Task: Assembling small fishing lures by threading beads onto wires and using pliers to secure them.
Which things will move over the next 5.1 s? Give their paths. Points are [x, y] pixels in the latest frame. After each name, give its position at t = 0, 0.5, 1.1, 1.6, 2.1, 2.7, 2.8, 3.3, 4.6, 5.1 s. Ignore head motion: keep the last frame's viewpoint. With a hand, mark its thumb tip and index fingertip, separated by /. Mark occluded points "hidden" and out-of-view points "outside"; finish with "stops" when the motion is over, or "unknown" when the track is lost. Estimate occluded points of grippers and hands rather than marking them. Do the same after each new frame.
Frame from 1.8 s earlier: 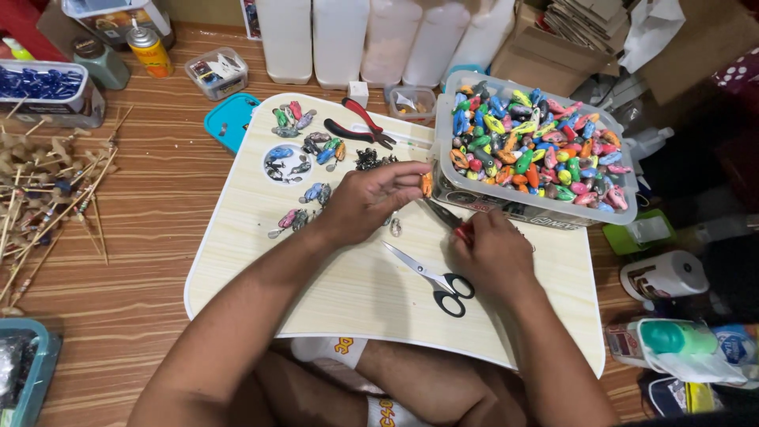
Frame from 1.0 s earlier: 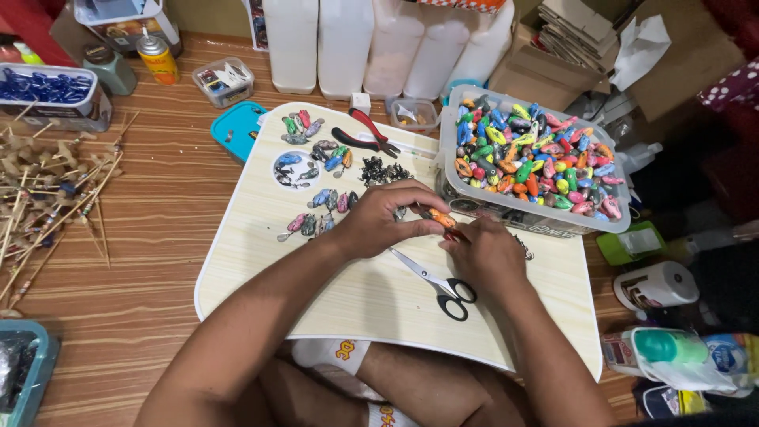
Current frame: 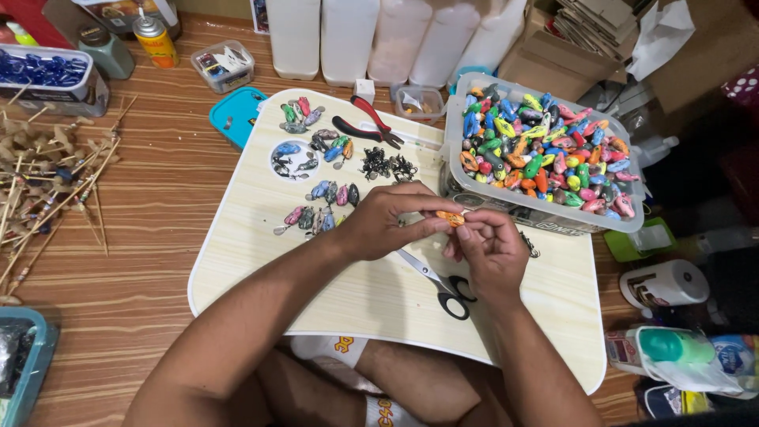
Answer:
small orange fishing lure: [451, 217] [451, 226] [453, 226] [453, 228] [452, 219] [453, 215] [454, 217] [449, 212] [467, 216] [469, 217]
left hand: [441, 226]/[455, 204] [437, 233]/[455, 215] [435, 222]/[453, 208] [437, 223]/[455, 213] [442, 225]/[450, 209] [441, 215]/[449, 204] [443, 218]/[450, 207] [436, 211]/[448, 197] [440, 223]/[448, 195] [451, 234]/[472, 204]
right hand: [463, 230]/[470, 215] [461, 239]/[472, 227] [453, 244]/[472, 229] [452, 245]/[472, 230] [450, 230]/[457, 211] [453, 235]/[467, 214] [447, 237]/[462, 207] [441, 240]/[459, 205] [471, 223]/[476, 206] [470, 226]/[477, 209]

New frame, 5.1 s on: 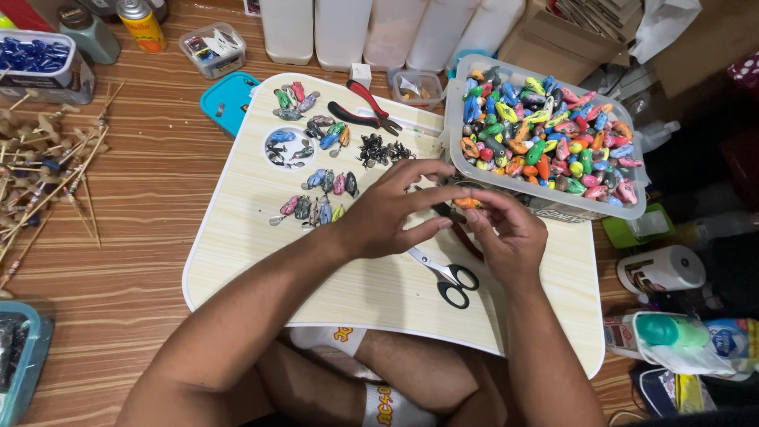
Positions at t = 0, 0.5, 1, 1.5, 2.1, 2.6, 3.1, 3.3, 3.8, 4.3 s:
left hand: [448, 220]/[471, 188] [447, 219]/[466, 192] [443, 217]/[464, 189] [441, 221]/[462, 198] [441, 215]/[454, 194] [441, 211]/[449, 199] [444, 217]/[448, 203] [445, 216]/[447, 201] [445, 222]/[464, 203] [445, 220]/[457, 197]

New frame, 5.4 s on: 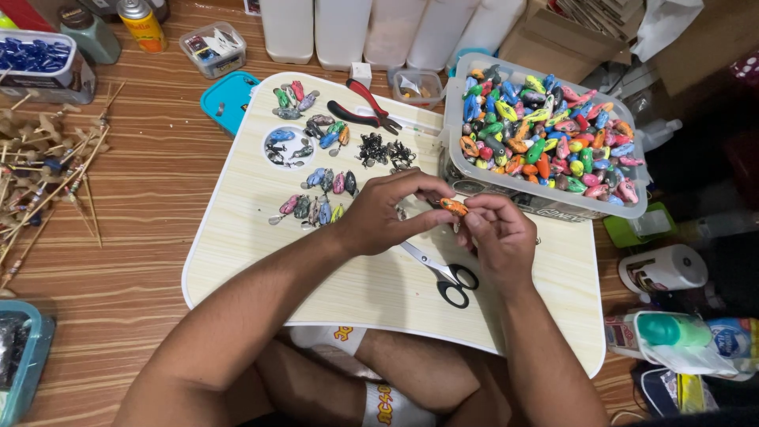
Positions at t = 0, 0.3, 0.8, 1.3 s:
left hand: [449, 219]/[449, 197] [445, 214]/[450, 198] [440, 212]/[451, 199] [432, 204]/[445, 189]
right hand: [474, 217]/[472, 203] [473, 215]/[470, 202] [465, 217]/[472, 204] [454, 228]/[471, 216]

